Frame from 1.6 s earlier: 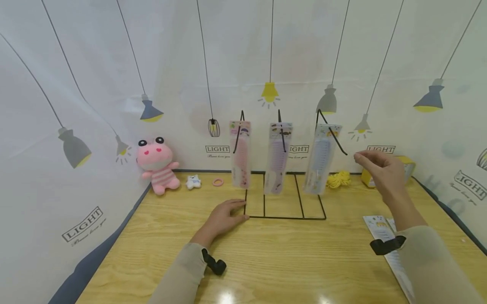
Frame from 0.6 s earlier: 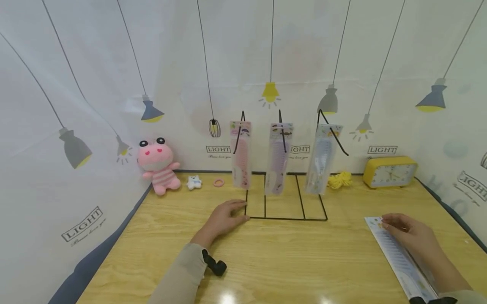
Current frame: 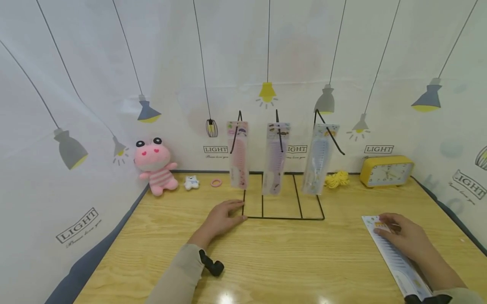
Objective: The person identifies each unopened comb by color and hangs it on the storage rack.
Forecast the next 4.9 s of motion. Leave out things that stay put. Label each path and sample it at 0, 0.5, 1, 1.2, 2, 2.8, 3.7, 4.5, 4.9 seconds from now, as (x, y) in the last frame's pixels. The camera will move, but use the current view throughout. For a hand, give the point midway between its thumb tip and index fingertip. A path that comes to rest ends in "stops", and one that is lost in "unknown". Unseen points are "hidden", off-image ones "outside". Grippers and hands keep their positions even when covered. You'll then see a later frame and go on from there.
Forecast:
packaged blue comb: (395, 255) (395, 255) (393, 255) (393, 255) (392, 256) (389, 256) (383, 256) (386, 251) (383, 248)
right hand: (370, 217) (369, 218) (369, 218) (370, 219) (371, 222) (370, 219) (360, 219) (367, 211) (363, 204)

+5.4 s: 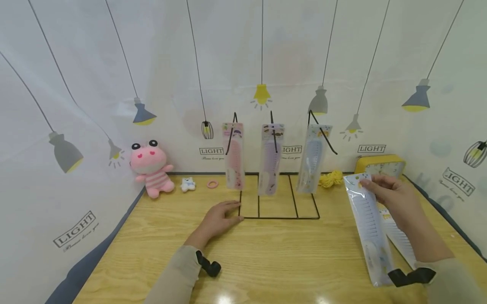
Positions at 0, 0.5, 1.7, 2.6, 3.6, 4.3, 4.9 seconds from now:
packaged blue comb: (369, 229) (358, 207) (334, 188) (316, 169) (314, 162) stops
right hand: (358, 181) (350, 172) (337, 160) (324, 143) (322, 136) (335, 142) (356, 165)

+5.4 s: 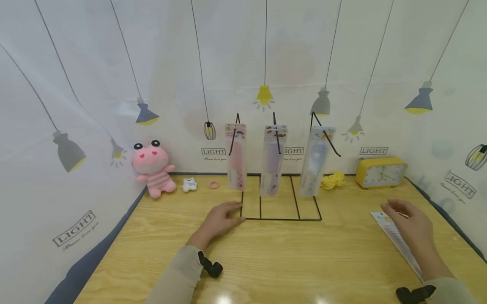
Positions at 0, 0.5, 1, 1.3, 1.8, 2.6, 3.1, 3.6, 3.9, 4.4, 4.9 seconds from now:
packaged blue comb: (400, 244) (402, 245) (404, 246) (401, 247) (401, 248) (403, 241) (379, 206) (359, 193) (349, 193) (343, 194) (338, 193)
right hand: (377, 200) (382, 215) (385, 219) (385, 221) (382, 222) (384, 206) (376, 183) (356, 170) (346, 171) (341, 173) (336, 171)

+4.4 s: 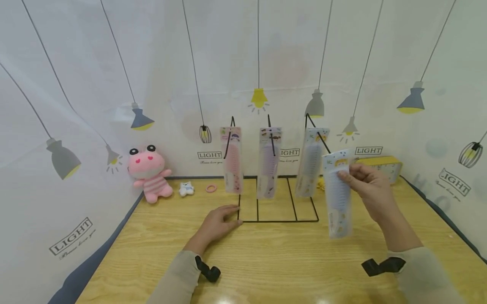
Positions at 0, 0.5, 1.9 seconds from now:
packaged blue comb: (338, 194) (333, 193) (315, 166)
right hand: (336, 173) (332, 171) (317, 152)

